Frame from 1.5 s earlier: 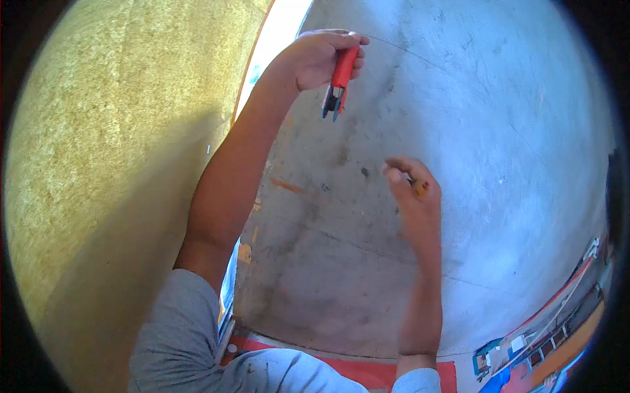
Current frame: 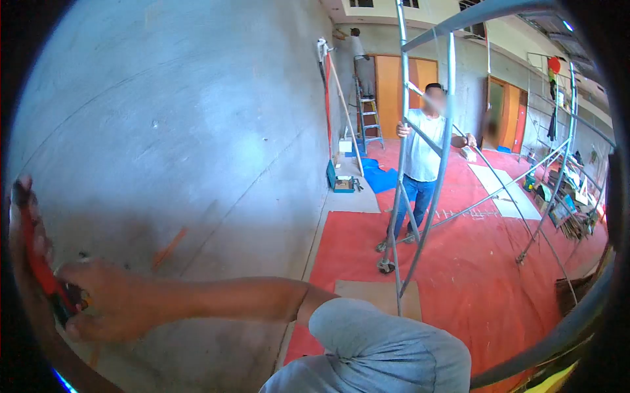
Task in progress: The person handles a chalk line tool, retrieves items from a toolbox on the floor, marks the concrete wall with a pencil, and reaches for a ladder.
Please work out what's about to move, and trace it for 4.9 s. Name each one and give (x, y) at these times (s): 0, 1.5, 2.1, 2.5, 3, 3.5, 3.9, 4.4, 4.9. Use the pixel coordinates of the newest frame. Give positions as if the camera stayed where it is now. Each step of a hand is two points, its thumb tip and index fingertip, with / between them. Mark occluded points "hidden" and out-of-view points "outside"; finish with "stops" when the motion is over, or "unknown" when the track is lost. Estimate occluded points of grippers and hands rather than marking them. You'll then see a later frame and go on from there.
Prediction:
red chalk line reel: (47, 275) (392, 237) (368, 213) (351, 212) (352, 207) (290, 191) (281, 170) (339, 219) (359, 222)
yellow pencil: (84, 300) hidden hidden hidden hidden hidden hidden (355, 238) (359, 216)
right hand: (84, 332)/(73, 296) (398, 243)/(384, 252) (382, 232)/(375, 231) (367, 218)/(359, 227) (368, 224)/(361, 227) (299, 213)/(298, 210) (292, 178)/(286, 193) (338, 237)/(334, 241) (359, 228)/(357, 241)

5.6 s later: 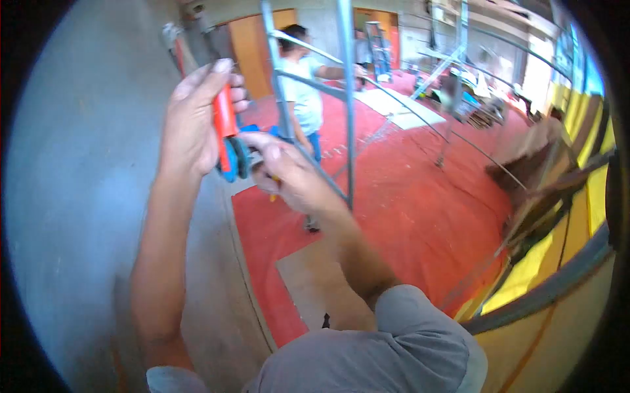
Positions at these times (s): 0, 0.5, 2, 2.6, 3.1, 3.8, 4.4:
red chalk line reel: (226, 128) (224, 112) (215, 119) (211, 100) (202, 91) (205, 85) (219, 79)
yellow pencil: (275, 187) hidden (225, 124) (222, 105) (236, 91) (251, 78) (252, 80)
left hand: (228, 63)/(237, 67) (218, 65)/(228, 65) (213, 107)/(216, 107) (207, 88)/(209, 89) (199, 83)/(202, 84) (202, 80)/(205, 81) (219, 73)/(220, 74)
right hand: (251, 162)/(246, 148) (242, 124)/(239, 132) (217, 123)/(216, 128) (216, 104)/(217, 112) (211, 92)/(212, 100) (251, 74)/(251, 75) (250, 79)/(251, 82)

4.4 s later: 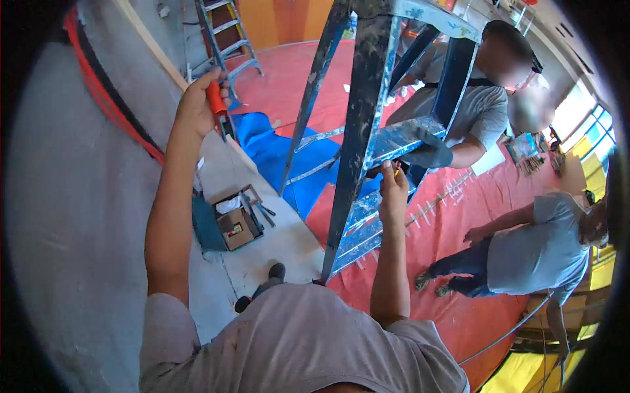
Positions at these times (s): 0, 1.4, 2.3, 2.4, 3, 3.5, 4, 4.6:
red chalk line reel: (218, 105) (161, 162) (147, 185) (139, 182) (154, 177) (148, 180) (165, 184) (158, 212)
yellow pencil: (397, 172) hidden hidden hidden hidden (220, 230) (215, 191) hidden
left hand: (216, 70)/(222, 75) (148, 129)/(158, 119) (127, 156)/(137, 147) (117, 155)/(127, 146) (134, 147)/(149, 138) (132, 147)/(145, 137) (149, 157)/(162, 149) (143, 191)/(151, 185)
right hand: (391, 161)/(380, 167) (181, 169)/(174, 183) (197, 201)/(186, 208) (209, 204)/(198, 214) (180, 169)/(177, 186) (205, 195)/(191, 213) (196, 190)/(196, 201) (197, 232)/(190, 245)

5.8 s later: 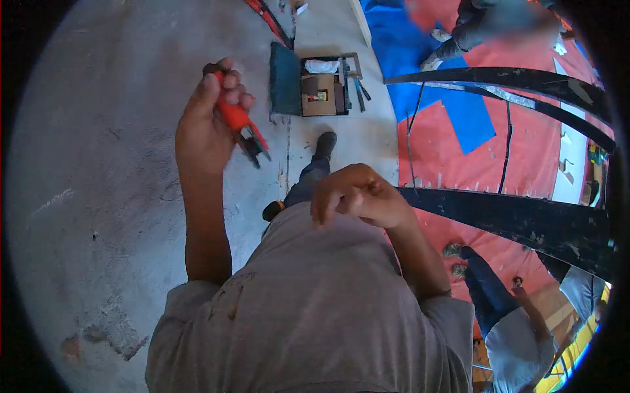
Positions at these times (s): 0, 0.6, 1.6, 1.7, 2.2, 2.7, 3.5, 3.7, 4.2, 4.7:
red chalk line reel: (235, 116) (232, 164) (215, 145) (217, 114) (240, 34) (253, 30) (248, 51) (253, 49) (256, 51) (262, 51)
yellow pencil: hidden (299, 203) (290, 155) hidden hidden hidden hidden hidden hidden hidden
white cloth: (321, 66) (321, 66) (321, 66) (321, 66) (321, 66) (321, 66) (297, 79) (302, 76) (307, 82) (307, 82)
left hand: (217, 85)/(236, 69) (206, 117)/(233, 97) (189, 110)/(207, 95) (190, 87)/(209, 72) (229, 18)/(242, 18) (237, 23)/(243, 25) (230, 38)/(235, 36) (238, 37)/(239, 35) (242, 38)/(243, 39) (247, 40)/(250, 40)
right hand: (342, 204)/(302, 195) (269, 210)/(269, 194) (260, 153)/(260, 158) (243, 135)/(247, 150) (292, 54)/(277, 84) (337, 83)/(341, 85) (306, 83)/(309, 81) (306, 82)/(309, 79) (330, 76)/(332, 77) (338, 85)/(337, 85)

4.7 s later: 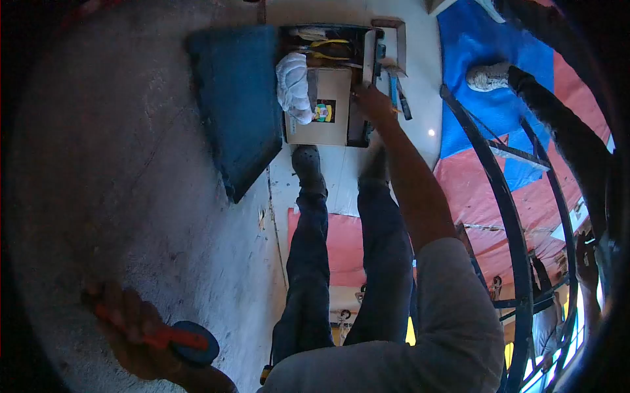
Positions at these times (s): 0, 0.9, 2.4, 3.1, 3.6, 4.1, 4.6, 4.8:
red chalk line reel: (157, 334) (164, 345) outside hidden hidden hidden hidden hidden
yellow pencil: hidden (374, 184) (453, 354) hidden hidden hidden hidden hidden
dark rectangular sharpening stone: (358, 118) (354, 165) (377, 313) (358, 377) outside hidden outside (395, 180)
left hand: (95, 315)/(92, 277) (97, 328)/(93, 287) unknown
right hand: (358, 98)/(356, 91) (361, 182)/(357, 171) (427, 350)/(433, 324) (406, 392)/(423, 392) outside unknown

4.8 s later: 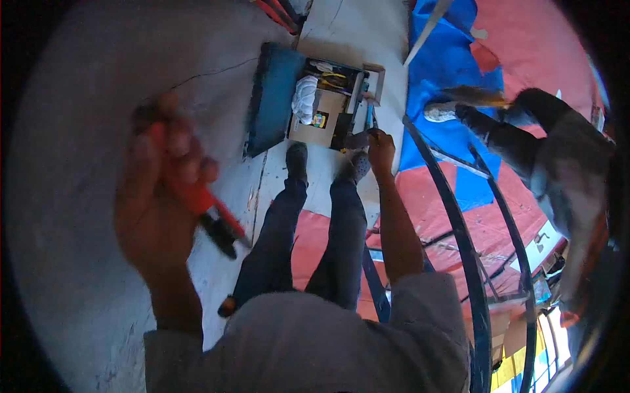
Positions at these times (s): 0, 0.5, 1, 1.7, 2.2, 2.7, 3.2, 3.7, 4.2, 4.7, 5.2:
red chalk line reel: (195, 193) (201, 169) (223, 162) (253, 150) (195, 198) outside outside hidden hidden hidden outside
dark rectangular sharpening stone: (360, 140) (345, 120) (344, 123) hidden hidden hidden hidden hidden hidden hidden hidden
black and yellow screwdriver: (353, 118) (353, 118) (362, 127) (345, 113) (348, 114) hidden hidden hidden hidden hidden hidden
teal toolbox with hinged lid: (300, 101) (300, 101) (300, 101) (300, 101) (316, 99) (329, 144) stops
left hand: (140, 143)/(174, 101) (160, 123)/(178, 93) (186, 110)/(203, 91) (218, 108)/(229, 90) (132, 150)/(141, 116) outside unknown
right hand: (371, 137)/(373, 131) (351, 118)/(356, 124) (354, 159)/(354, 159) (338, 128)/(339, 132) (300, 120)/(310, 120) (372, 228)/(368, 225) outside outside outside outside outside

